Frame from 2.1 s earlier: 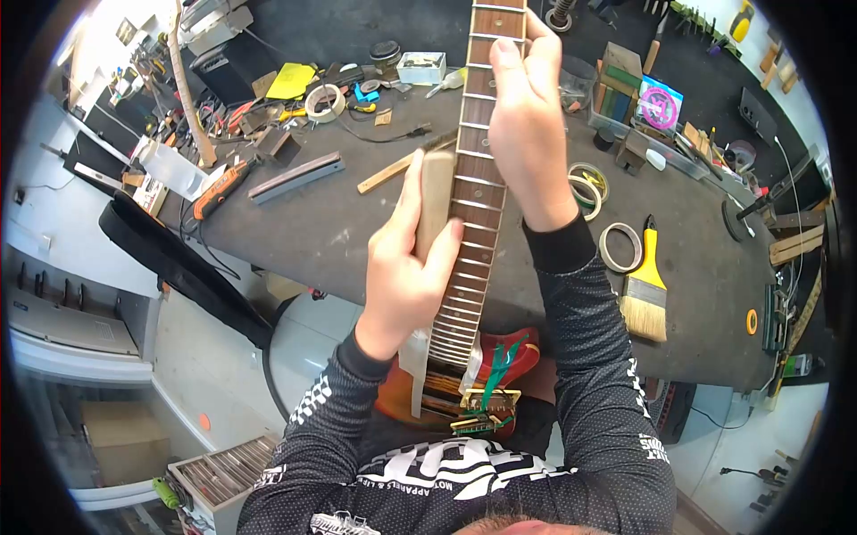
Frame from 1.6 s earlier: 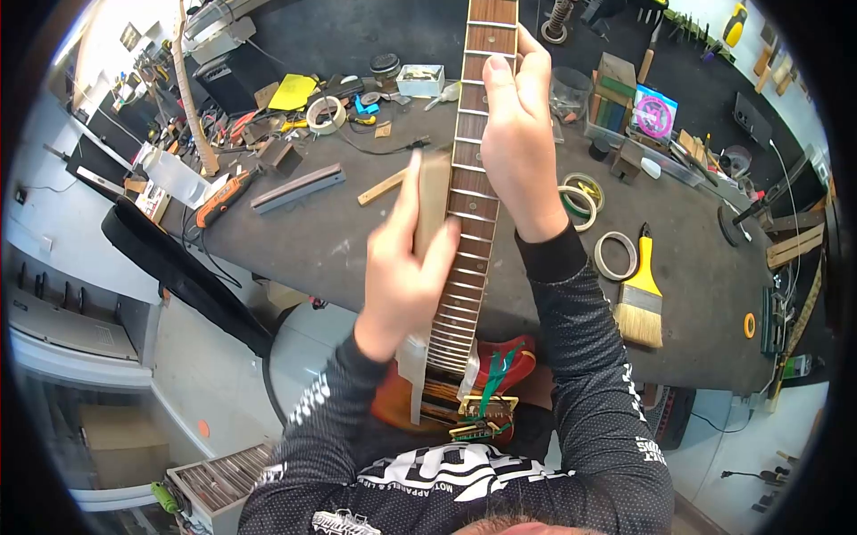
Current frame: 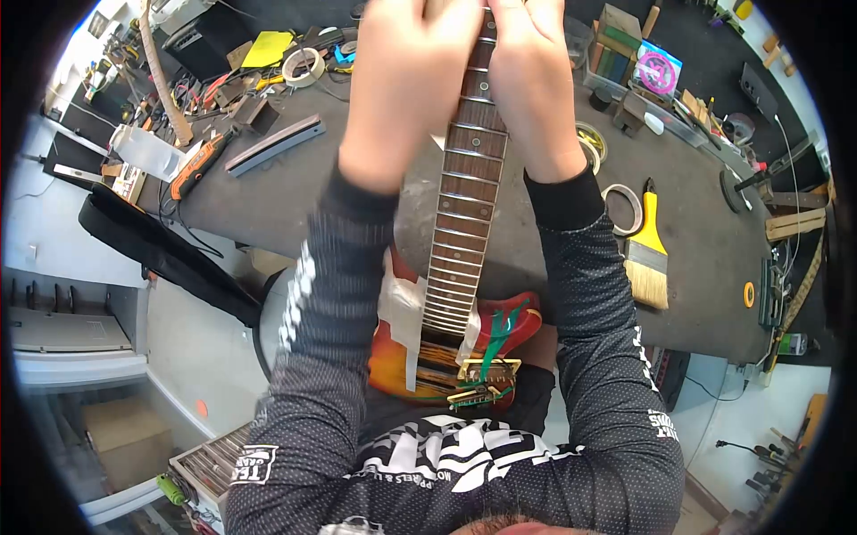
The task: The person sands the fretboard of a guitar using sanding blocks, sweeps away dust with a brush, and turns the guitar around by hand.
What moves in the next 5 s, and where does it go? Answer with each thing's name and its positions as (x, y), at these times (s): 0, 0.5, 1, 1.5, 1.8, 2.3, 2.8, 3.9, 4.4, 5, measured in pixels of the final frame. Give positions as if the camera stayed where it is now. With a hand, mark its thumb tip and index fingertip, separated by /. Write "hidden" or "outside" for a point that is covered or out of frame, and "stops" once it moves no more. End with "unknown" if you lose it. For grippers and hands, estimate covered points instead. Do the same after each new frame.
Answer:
red sunburst electric guitar: (458, 257) (455, 255) (468, 230) (469, 223) (471, 227) (471, 223) (418, 219) (414, 211) (414, 206) hidden
wooden sanding block: (435, 33) (432, 89) (441, 9) outside outside outside outside outside (361, 4) (366, 16)
left hand: (463, 11)/outside (462, 76)/(459, 33) outside outside outside outside outside outside outside outside

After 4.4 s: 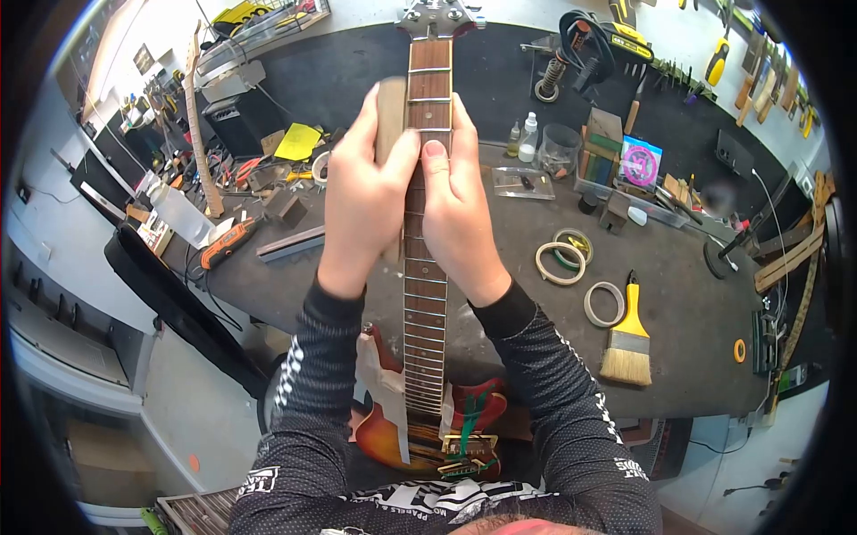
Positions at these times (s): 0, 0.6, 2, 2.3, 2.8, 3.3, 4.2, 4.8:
red sunburst electric guitar: (424, 321) hidden (428, 320) (425, 321) (427, 321) (426, 320) (426, 318) (443, 321)
wooden sanding block: (390, 158) (392, 166) (402, 117) (403, 106) (395, 178) (390, 265) (397, 142) (397, 158)
left hand: (410, 129)/(409, 88) (413, 129)/(408, 93) (422, 97)/(417, 65) (417, 87)/(419, 62) (417, 154)/(402, 108) (405, 233)/(379, 175) (417, 114)/(415, 78) (421, 126)/(415, 89)

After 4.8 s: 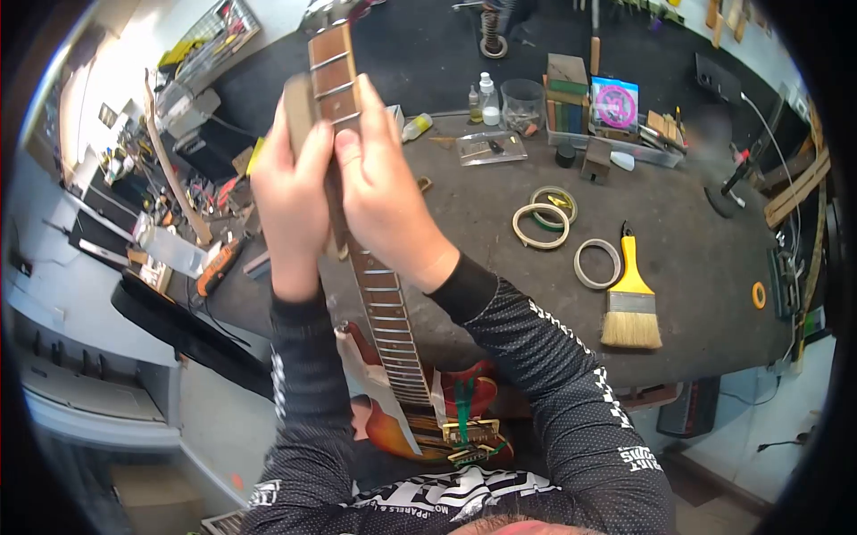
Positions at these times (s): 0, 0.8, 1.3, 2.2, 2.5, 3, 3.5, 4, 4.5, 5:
red sunburst electric guitar: (390, 316) (390, 320) (391, 315) (384, 330) (382, 332) (379, 334) (374, 337) (401, 342) stops
wooden sanding block: (311, 160) (310, 188) (309, 109) (355, 298) (313, 160) (334, 157) (298, 148) (291, 303) (284, 313) (278, 317)
yellow-handled paintbrush: (631, 290) (631, 290) (631, 290) (631, 290) (631, 290) (631, 290) (631, 290) (631, 290) (639, 270) (388, 304)
left hand: (323, 122)/(315, 86) (325, 146)/(319, 114) (319, 81)/(318, 53) (355, 281)/(313, 231) (302, 130)/(308, 103) (331, 158)/(317, 122) (261, 127)/(241, 95) (293, 313)/(284, 279) (289, 328)/(274, 301) (341, 366)/(342, 324)
right hand: (344, 136)/(368, 77) (350, 132)/(375, 76) (341, 136)/(359, 81) (333, 136)/(339, 77) (348, 130)/(347, 82) (346, 134)/(344, 87) (335, 137)/(340, 93) (557, 256)/(574, 212) (615, 313)/(655, 285) (425, 452)/(433, 428)

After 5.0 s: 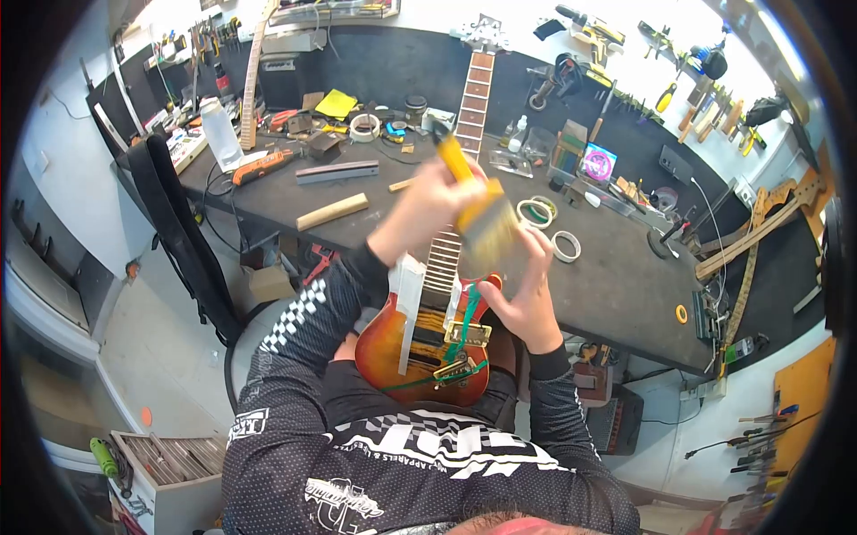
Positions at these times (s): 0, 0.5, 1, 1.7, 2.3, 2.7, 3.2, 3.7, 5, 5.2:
red sunburst electric guitar: (446, 241) (447, 238) (447, 237) (446, 238) (447, 242) (451, 245) (461, 237) (437, 219) (591, 381) (603, 393)
yellow-handled paintbrush: (471, 194) (424, 41) (421, 97) (416, 220) (331, 237) (290, 200) (294, 189) (288, 183) (371, 199) (380, 207)
left hand: (479, 184)/(481, 169) (438, 32)/(428, 26) (428, 97)/(419, 90) (421, 230)/(418, 210) (341, 241)/(332, 226) (296, 203)/(299, 188) (295, 194)/(301, 178) (292, 184)/(288, 166) (381, 211)/(393, 197) (415, 250)/(432, 223)
right hand: (485, 278)/(518, 229) (488, 282)/(494, 266) (488, 283)/(488, 268) (489, 282)/(487, 267) (490, 279)/(487, 268) (516, 254)/(501, 254) (511, 263)/(504, 266) (491, 192)/(477, 196) (655, 356)/(612, 328) (664, 380)/(624, 352)

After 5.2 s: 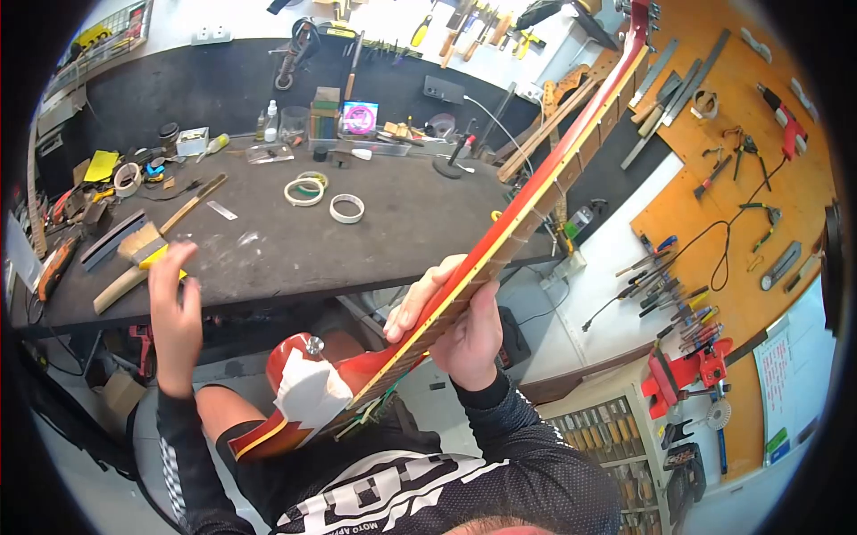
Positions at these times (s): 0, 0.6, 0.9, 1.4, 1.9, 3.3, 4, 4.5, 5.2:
red sunburst electric guitar: (422, 334) (437, 335) (454, 339) (465, 342) (476, 347) (364, 358) (346, 368) (349, 373) (358, 369)
left hand: (188, 284)/(191, 247) (328, 419)/(300, 356) (330, 427)/(301, 370) (332, 432)/(300, 374) (332, 436)/(302, 375) (319, 397)/(283, 334) (317, 396)/(281, 337) (319, 405)/(280, 338) (319, 404)/(282, 343)
right hand: (501, 282)/(434, 277) (592, 232)/(544, 196) (634, 219)/(614, 166) (649, 222)/(632, 166) (690, 204)/(682, 123) (593, 160)/(520, 91) (506, 230)/(487, 166) (515, 254)/(491, 183) (556, 225)/(524, 164)

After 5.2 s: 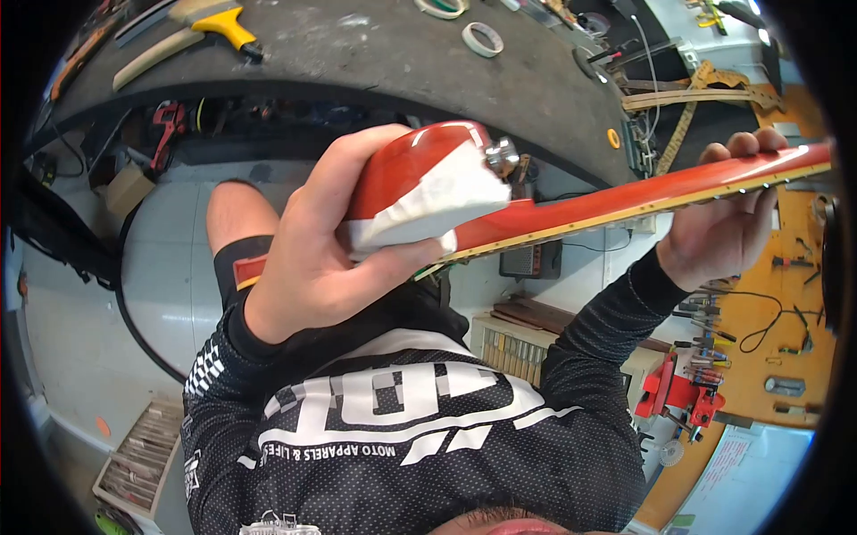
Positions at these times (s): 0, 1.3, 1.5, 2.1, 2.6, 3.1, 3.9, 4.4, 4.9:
red sunburst electric guitar: (529, 225) (737, 163) (745, 178) (654, 142) (392, 47) (347, 41) (338, 43) (341, 31) (342, 33)
wooden sanding block: (159, 52) (159, 52) (159, 52) (159, 52) (159, 52) (159, 52) (159, 52) (156, 55) (146, 92)
left hand: (433, 252)/(417, 134) (419, 311)/(437, 215) (417, 307)/(437, 216) (370, 206)/(343, 115) (291, 79)/(282, 56) (269, 71)/(258, 58) (262, 71)/(249, 64) (153, 64)/(154, 47) (125, 94)/(158, 76)
right hand: (780, 214)/(782, 143) (780, 286)/(796, 235) (773, 283)/(782, 235) (757, 134)/(736, 70) outside outside (347, 13)/outside (421, 93)/(413, 70) (410, 144)/(401, 127)

